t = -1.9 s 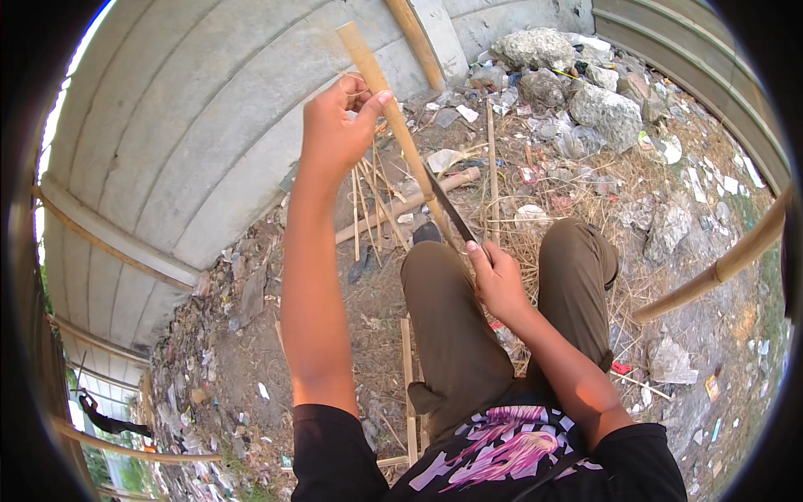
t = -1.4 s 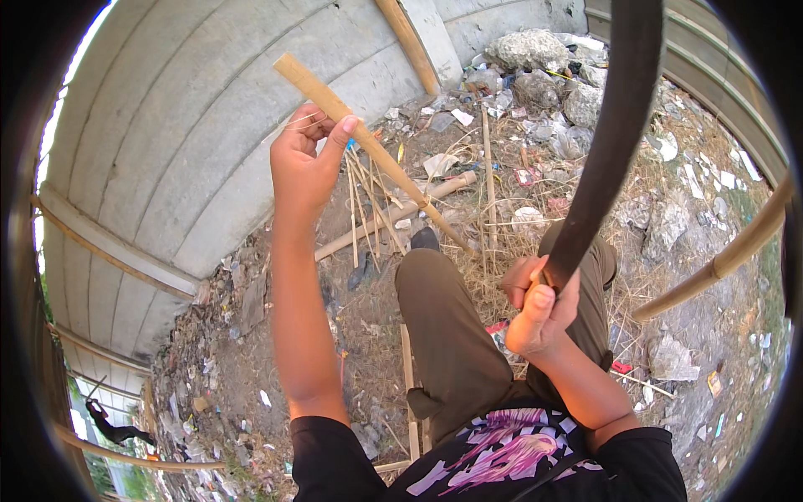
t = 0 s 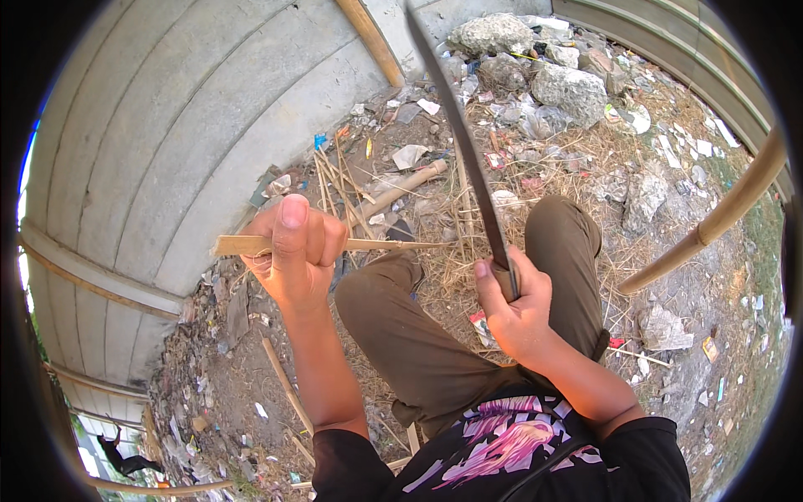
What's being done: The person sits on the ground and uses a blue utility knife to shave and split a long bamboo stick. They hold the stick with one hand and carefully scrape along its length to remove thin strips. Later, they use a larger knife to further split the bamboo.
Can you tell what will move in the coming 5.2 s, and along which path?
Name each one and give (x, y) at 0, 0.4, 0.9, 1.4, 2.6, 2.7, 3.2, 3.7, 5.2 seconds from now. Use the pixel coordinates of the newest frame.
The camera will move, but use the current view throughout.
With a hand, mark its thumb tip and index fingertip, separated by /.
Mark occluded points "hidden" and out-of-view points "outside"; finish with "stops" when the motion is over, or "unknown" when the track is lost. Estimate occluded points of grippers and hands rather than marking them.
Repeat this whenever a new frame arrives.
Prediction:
long flat bamboo strip: (351, 245) (349, 246) (356, 249) (355, 246) (366, 257) (367, 260) (365, 263) (380, 237) (471, 229)
large dark-bladed knife: (477, 182) (446, 261) (409, 269) (387, 274) (408, 270) (404, 273) (409, 277) (474, 261) (497, 274)
blue utility knife: hidden hidden hidden hidden hidden hidden hidden (553, 295) (493, 231)
left hand: (289, 204)/(288, 263) (260, 192)/(272, 255) (286, 203)/(290, 263) (275, 202)/(283, 255) (268, 229)/(272, 278) (262, 235)/(269, 284) (275, 237)/(271, 283) outside/(280, 460) (509, 356)/(510, 349)
right hand: (478, 268)/(487, 284) (461, 306)/(469, 313) (447, 328)/(461, 330) (441, 340)/(449, 339) (441, 328)/(451, 324) (437, 331)/(448, 322) (436, 325)/(445, 322) (481, 295)/(488, 289) (495, 244)/(505, 248)

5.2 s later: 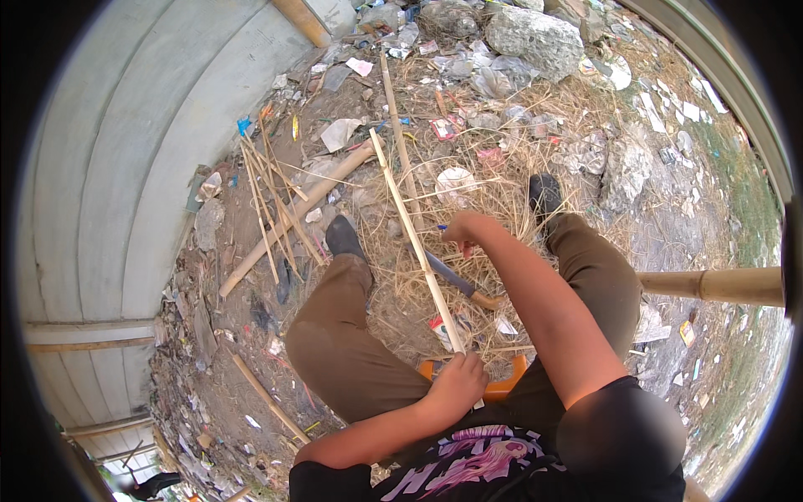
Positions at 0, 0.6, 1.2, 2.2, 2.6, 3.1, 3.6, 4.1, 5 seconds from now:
long flat bamboo strip: (415, 241) (407, 198) (374, 181) (296, 192) (310, 231) (281, 254) (347, 324) (354, 340) (367, 368)
blue utility knife: (444, 228) (423, 209) (413, 194) (341, 194) (345, 222) (416, 172) (358, 252) (354, 309) (397, 369)
left hand: (471, 387)/(471, 378) (475, 361)/(488, 344) (344, 275)/(330, 252) (301, 256)/(286, 254) (309, 257)/(282, 235) (267, 256)/(282, 264) (354, 382)/(352, 368) (350, 427)/(283, 378) (359, 392)/(396, 409)
right hand: (448, 243)/(460, 245) (411, 230)/(421, 229) (367, 201)/(377, 176) (350, 201)/(347, 180) (360, 214)/(353, 197) (379, 149)/(397, 158) (316, 243)/(325, 227) (332, 277)/(345, 266) (372, 259)/(408, 282)

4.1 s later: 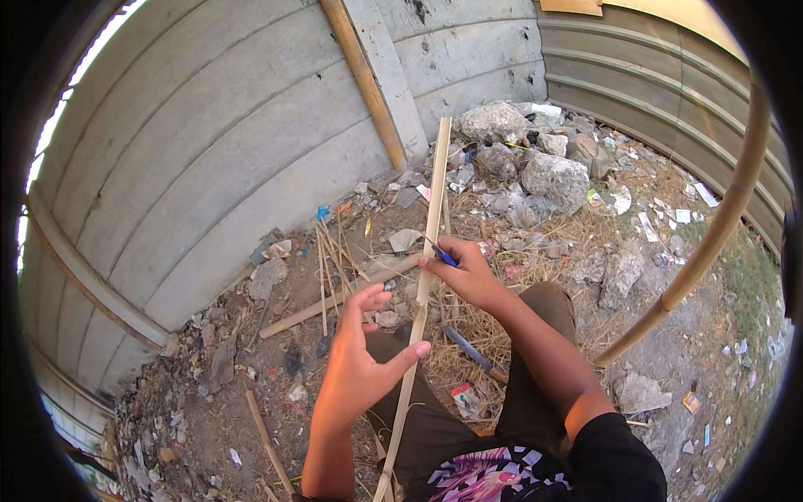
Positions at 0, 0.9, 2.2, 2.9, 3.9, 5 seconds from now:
long flat bamboo strip: (420, 314) (443, 289) (463, 298) (455, 294) (448, 300) (497, 314)
blue utility knife: (444, 256) (461, 282) (494, 129) (526, 160) (477, 278) (546, 104)
left hand: (418, 336)/(387, 295) (435, 302)/(449, 333) (455, 318)/(466, 347) (453, 315)/(463, 340) (442, 312)/(452, 340) (484, 331)/(487, 358)
right hand: (424, 263)/(429, 265) (453, 244)/(467, 260) (496, 128)/(500, 127) (510, 155)/(525, 175) (476, 245)/(485, 261) (543, 120)/(547, 129)

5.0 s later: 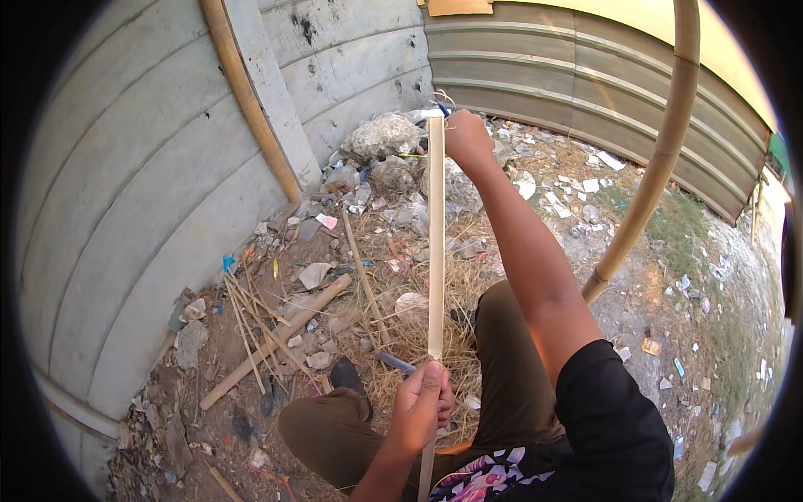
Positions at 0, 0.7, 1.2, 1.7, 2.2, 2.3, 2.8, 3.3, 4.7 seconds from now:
long flat bamboo strip: (435, 339) (386, 338) (400, 337) (453, 340) (411, 334) (404, 334) (416, 337) (393, 340) (426, 336)
blue utility knife: (444, 112) (397, 303) (401, 253) (456, 140) (421, 237) (414, 252) (427, 269) (405, 309) (439, 162)
left hand: (428, 360)/(439, 385) (385, 342)/(398, 356) (400, 344)/(410, 361) (450, 361)/(456, 373) (410, 347)/(435, 358) (402, 347)/(426, 355) (388, 346)/(407, 343) (401, 346)/(410, 349) (435, 358)/(436, 368)
right hand: (442, 129)/(446, 137) (390, 283)/(405, 292) (401, 247)/(416, 257) (453, 152)/(459, 157) (408, 225)/(418, 241) (403, 240)/(414, 252) (407, 266)/(413, 270) (394, 295)/(401, 297) (434, 170)/(439, 173)

